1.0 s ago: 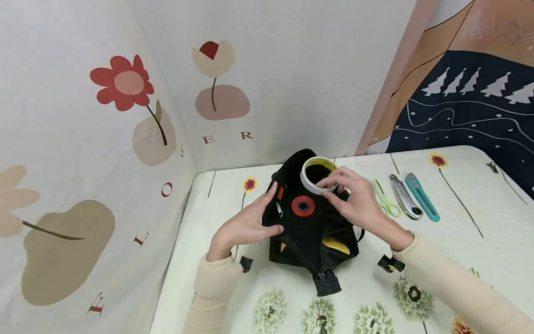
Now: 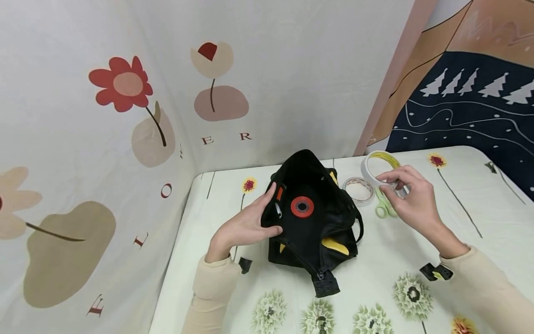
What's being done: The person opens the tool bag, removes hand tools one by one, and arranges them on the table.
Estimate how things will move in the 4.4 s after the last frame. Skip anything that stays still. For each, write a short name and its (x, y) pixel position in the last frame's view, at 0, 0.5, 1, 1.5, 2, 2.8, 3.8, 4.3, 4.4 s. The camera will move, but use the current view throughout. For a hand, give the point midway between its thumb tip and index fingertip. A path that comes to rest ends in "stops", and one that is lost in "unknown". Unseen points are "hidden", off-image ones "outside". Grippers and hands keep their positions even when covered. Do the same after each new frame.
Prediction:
white tape roll with yellow core: (381, 170) (410, 171) (425, 171) (444, 171) (451, 175) (445, 183) (441, 188) stops
right hand: (375, 183) (398, 184) (415, 183) (434, 181) (441, 184) (437, 189) (435, 198) (436, 194) (435, 191)

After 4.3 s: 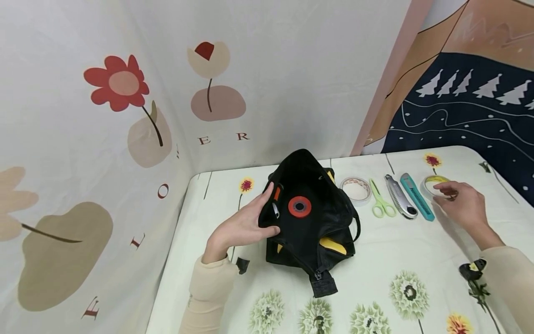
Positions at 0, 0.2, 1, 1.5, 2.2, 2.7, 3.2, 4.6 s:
right hand: (432, 193) (431, 190) (387, 178) (359, 182) (324, 190) (307, 196) (292, 195) (286, 204)

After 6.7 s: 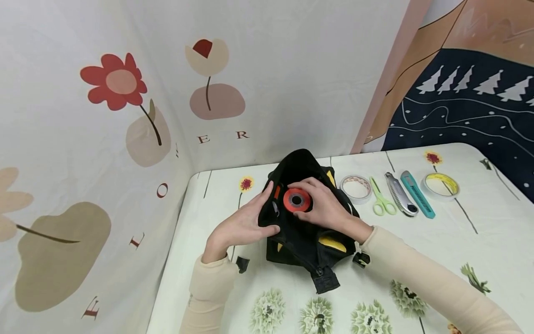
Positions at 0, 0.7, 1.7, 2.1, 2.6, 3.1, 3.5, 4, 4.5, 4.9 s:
red tape roll: (297, 199) (310, 191) (363, 173) (380, 173) (404, 174) (426, 173) (445, 176) (466, 177) (475, 180) (476, 182)
right hand: (285, 201) (300, 192) (354, 173) (372, 171) (397, 173) (420, 169) (440, 173) (462, 173) (475, 177) (475, 180)

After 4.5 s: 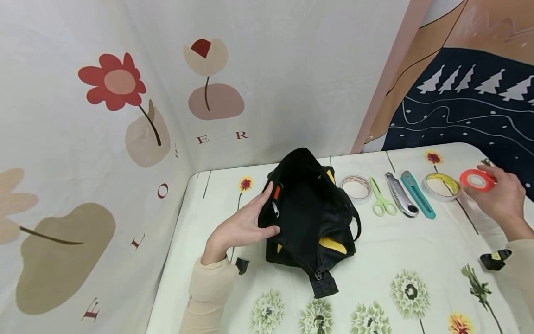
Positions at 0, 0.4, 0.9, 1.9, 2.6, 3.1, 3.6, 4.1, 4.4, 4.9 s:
right hand: (476, 177) (476, 180) (470, 185) (473, 182) (440, 160) (390, 163) (350, 172) (315, 181) (302, 181) (293, 180)

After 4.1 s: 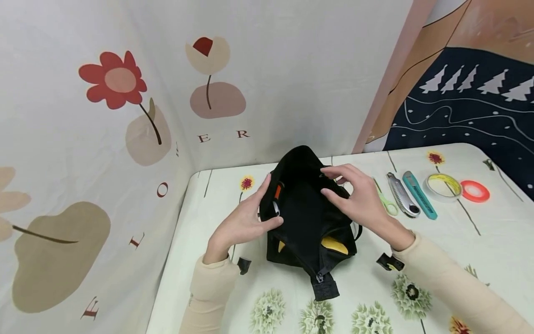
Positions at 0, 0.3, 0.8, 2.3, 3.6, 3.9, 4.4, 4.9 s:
black and orange utility knife: (277, 196) (277, 196) (277, 196) (278, 196) (280, 198) (287, 200) stops
left hand: (267, 196) (260, 199) (257, 201) stops
right hand: (317, 181) (303, 181) (294, 180) (272, 195) (269, 202) (270, 201) (271, 197) (273, 195)

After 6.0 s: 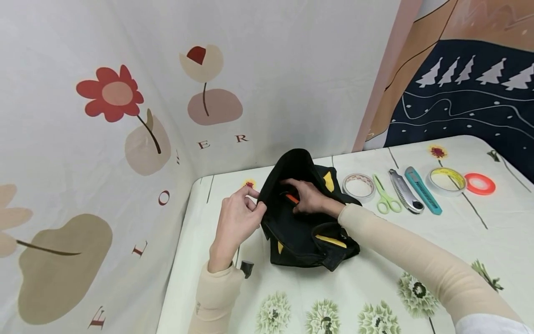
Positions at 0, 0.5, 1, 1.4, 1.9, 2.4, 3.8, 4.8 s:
black and orange utility knife: (291, 199) (292, 195) (294, 194) (296, 194) (299, 190) (317, 176) (442, 170) hidden
right hand: (279, 196) (281, 194) (283, 193) (285, 194) (290, 191) (307, 176) (432, 163) unknown

